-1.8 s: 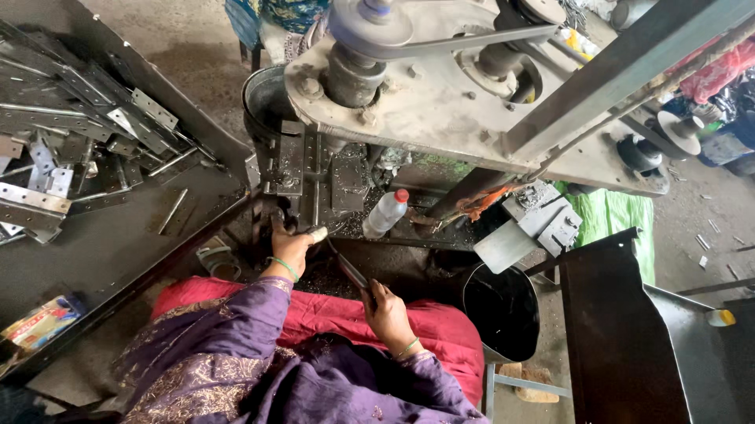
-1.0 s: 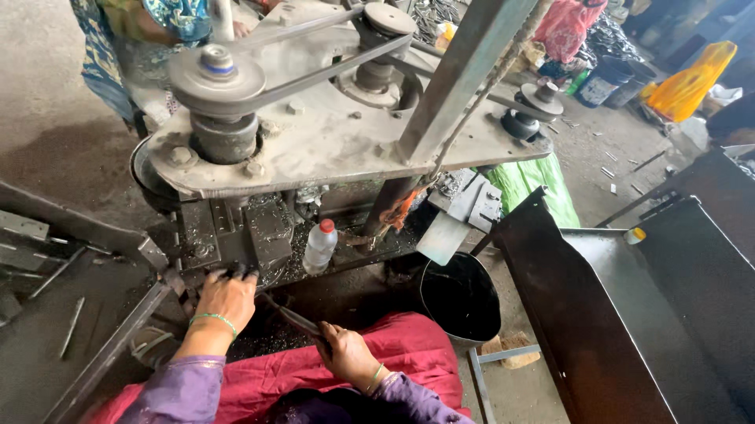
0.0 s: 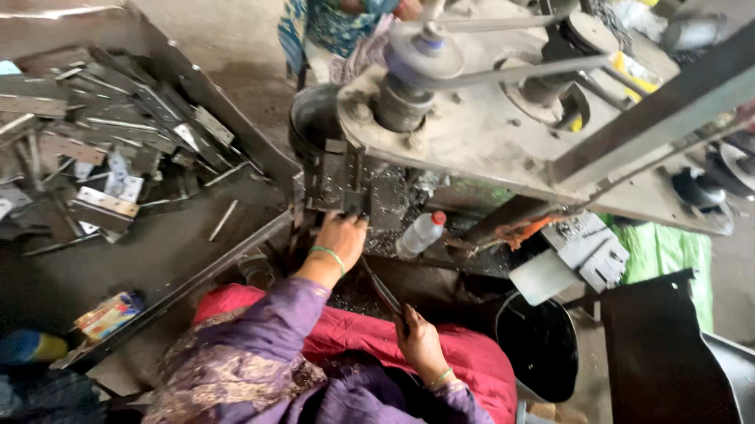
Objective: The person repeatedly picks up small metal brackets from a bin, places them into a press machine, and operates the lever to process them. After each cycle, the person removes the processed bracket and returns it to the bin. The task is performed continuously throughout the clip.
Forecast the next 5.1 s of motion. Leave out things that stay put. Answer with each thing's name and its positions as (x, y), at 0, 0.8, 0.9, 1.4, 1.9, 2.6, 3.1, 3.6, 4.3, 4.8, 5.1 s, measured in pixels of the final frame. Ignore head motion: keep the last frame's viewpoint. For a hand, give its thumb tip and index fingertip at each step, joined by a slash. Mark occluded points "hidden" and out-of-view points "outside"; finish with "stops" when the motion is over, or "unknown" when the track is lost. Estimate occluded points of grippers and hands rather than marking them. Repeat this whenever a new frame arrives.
metal press lever: (382, 290) (381, 291) (384, 289) (382, 291) (383, 288) (380, 301) (384, 295) (384, 304) (379, 309) (380, 295) (382, 294)
steel hinge bracket: (349, 206) (332, 216) (343, 213) (351, 219) (353, 193) (349, 187) (351, 183) (354, 176) (356, 174) (347, 217) (350, 239)
left hand: (358, 231)/(361, 226) (320, 227)/(325, 212) (332, 227)/(344, 212) (354, 255)/(363, 245) (357, 232)/(356, 214) (349, 233)/(349, 234) (345, 225)/(355, 215) (346, 206)/(350, 209) (348, 203)/(352, 204) (329, 251)/(345, 232) (338, 256)/(347, 242)
right hand: (398, 317)/(403, 304) (397, 318)/(404, 305) (399, 318)/(406, 304) (398, 317)/(404, 303) (402, 316)/(406, 301) (391, 330)/(400, 332) (402, 323)/(409, 326) (399, 332)/(408, 337) (396, 347)/(400, 346) (394, 320)/(405, 324) (397, 321)/(406, 324)

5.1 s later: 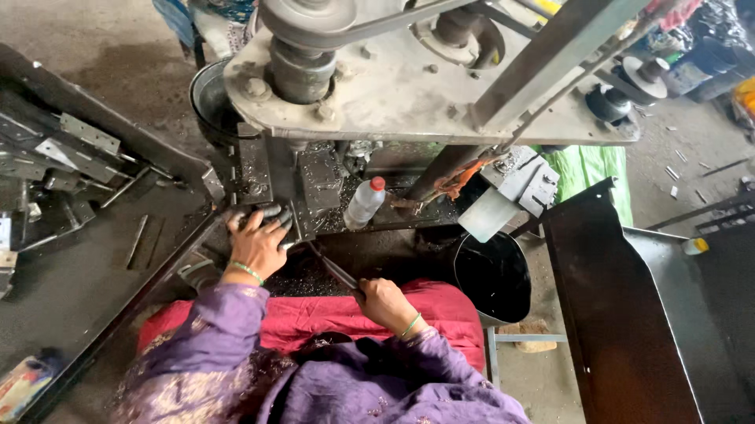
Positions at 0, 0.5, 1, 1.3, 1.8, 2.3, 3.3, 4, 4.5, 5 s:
metal press lever: (335, 270) (324, 271) (321, 263) (327, 264) (335, 267) (332, 266) (332, 268) (336, 288) stops
steel hinge bracket: (287, 223) (247, 223) (251, 237) (255, 246) (285, 181) (281, 183) (274, 173) (280, 167) (278, 159) (277, 158)
left hand: (281, 242)/(287, 225) (252, 230)/(235, 224) unknown
right hand: (355, 292)/(365, 292) (341, 292)/(353, 292) (337, 288)/(348, 288) (345, 289)/(354, 285) (354, 289)/(363, 285) (354, 290)/(361, 283) (354, 292)/(362, 287) (356, 307)/(360, 310) stops

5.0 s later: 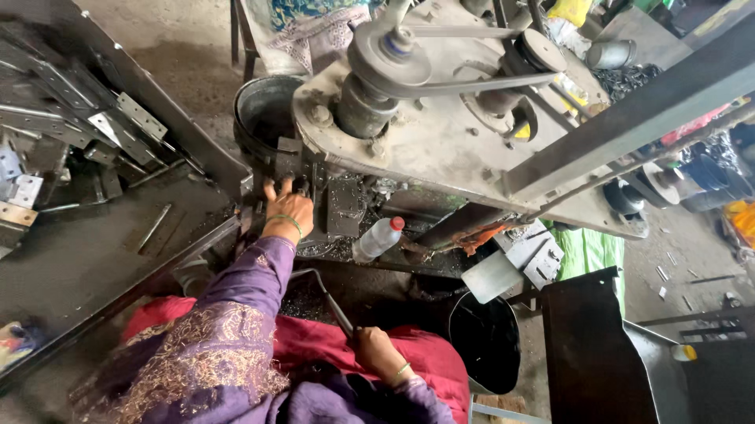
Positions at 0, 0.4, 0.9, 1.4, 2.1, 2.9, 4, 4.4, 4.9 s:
metal press lever: (335, 309) (342, 299) (340, 313) (344, 290) (347, 285) (345, 283) (350, 271) stops
steel hinge bracket: (310, 177) (311, 179) (313, 174) (208, 216) (116, 223) (115, 224) (104, 231) (101, 233) (109, 229)
steel hinge bracket: (162, 230) (162, 230) (162, 230) (162, 230) (162, 230) (162, 230) (183, 221) (185, 232) (187, 231)
left hand: (299, 212)/(302, 211) (299, 211)/(303, 206) (309, 210)/(314, 200) (216, 240)/(211, 218) (169, 242)/(139, 225) (177, 238)/(145, 221) (151, 253)/(109, 228) (148, 255)/(114, 232) (158, 255)/(118, 232)
right hand: (347, 337)/(356, 340) (357, 326)/(364, 325) (354, 341)/(359, 341) (369, 309)/(370, 297) (374, 309)/(377, 297) (373, 308)/(377, 294) (162, 234)/(196, 187) (178, 235)/(197, 193) (180, 241)/(200, 204)

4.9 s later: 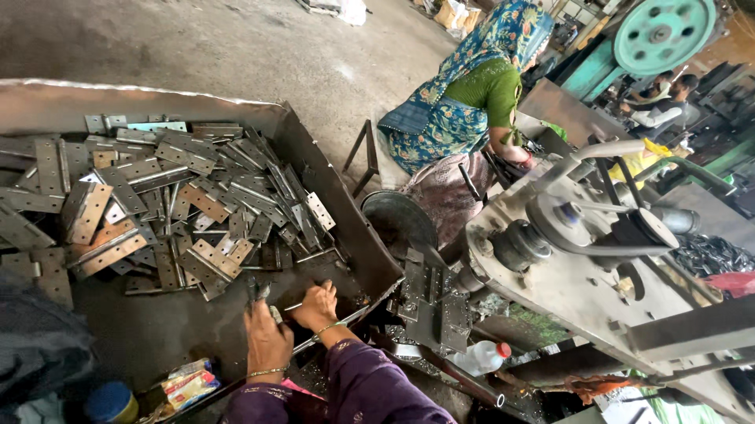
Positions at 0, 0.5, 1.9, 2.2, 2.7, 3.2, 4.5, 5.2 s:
metal press lever: (462, 379) (462, 379) (462, 379) (462, 379) (431, 365) (428, 392) (430, 398) (442, 391)
steel hinge bracket: (300, 307) (298, 307) (389, 380) (370, 383) (367, 340) (389, 319) (422, 328) (416, 316)
left hand: (279, 324)/(261, 296) (278, 325)/(262, 293) (346, 413)/(375, 390) (364, 384)/(362, 371) (359, 341)/(359, 336) (374, 326)/(375, 319) (405, 356)/(412, 339) (396, 352)/(398, 340)
right hand: (288, 315)/(310, 285) (290, 312)/(311, 290) (390, 374)/(384, 364) (446, 376)/(452, 357) (438, 371)/(449, 375) (432, 408)/(442, 407) (428, 417)/(436, 413) (448, 413)/(453, 401)

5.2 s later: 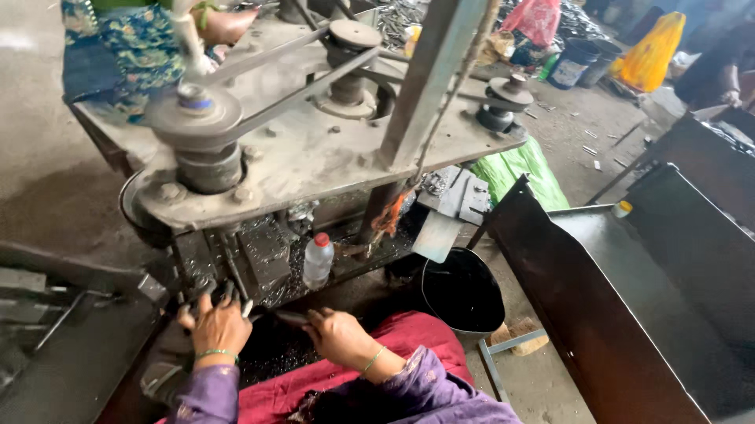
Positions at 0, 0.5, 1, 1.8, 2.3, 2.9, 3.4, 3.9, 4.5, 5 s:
metal press lever: (291, 318) (265, 329) (299, 351) (301, 348) (307, 350) (299, 353) (304, 359) (294, 342) (285, 341) (293, 344)
steel hinge bracket: (229, 277) (227, 273) (229, 268) (227, 256) (227, 254) (227, 254) (229, 253) (228, 250) (230, 259) (235, 293)
left hand: (243, 316)/(240, 304) (239, 308)/(241, 306) (244, 303)/(244, 303) (240, 293)/(244, 290) (241, 292)/(246, 289) (238, 283)/(242, 281) (237, 286)/(242, 275) (238, 283)/(243, 284) (240, 297)/(243, 296) (240, 330)/(229, 297)
right hand: (307, 330)/(311, 314) (309, 324)/(313, 311) (335, 363)/(344, 359) (337, 359)/(350, 355) (341, 364)/(351, 361) (343, 358)/(347, 359) (338, 370)/(349, 368) (343, 352)/(349, 350) (324, 342)/(339, 339) (326, 350)/(339, 349)

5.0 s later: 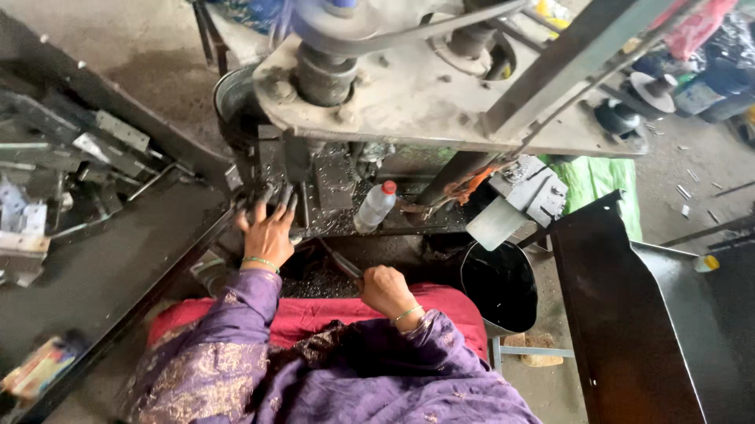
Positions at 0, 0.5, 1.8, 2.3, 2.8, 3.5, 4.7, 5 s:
metal press lever: (343, 264) (335, 266) (348, 262) (347, 261) (347, 261) (350, 241) (347, 256) (346, 273)
steel hinge bracket: (297, 203) (296, 221) (288, 192) (304, 175) (302, 165) (303, 179) (297, 171) (297, 164)
left hand: (292, 237)/(292, 205) (284, 232)/(285, 219) (293, 208)/(293, 201) (320, 221)/(318, 221) (303, 219)/(314, 209) (304, 211)/(304, 214) (300, 208)/(302, 207) (301, 197)/(304, 197)
right hand: (359, 283)/(370, 286) (353, 292)/(357, 291) (362, 280)/(373, 282) (360, 278)/(370, 278) (358, 279)/(371, 279) (359, 247)/(366, 246) (369, 280)/(376, 280) (364, 296)/(369, 296)

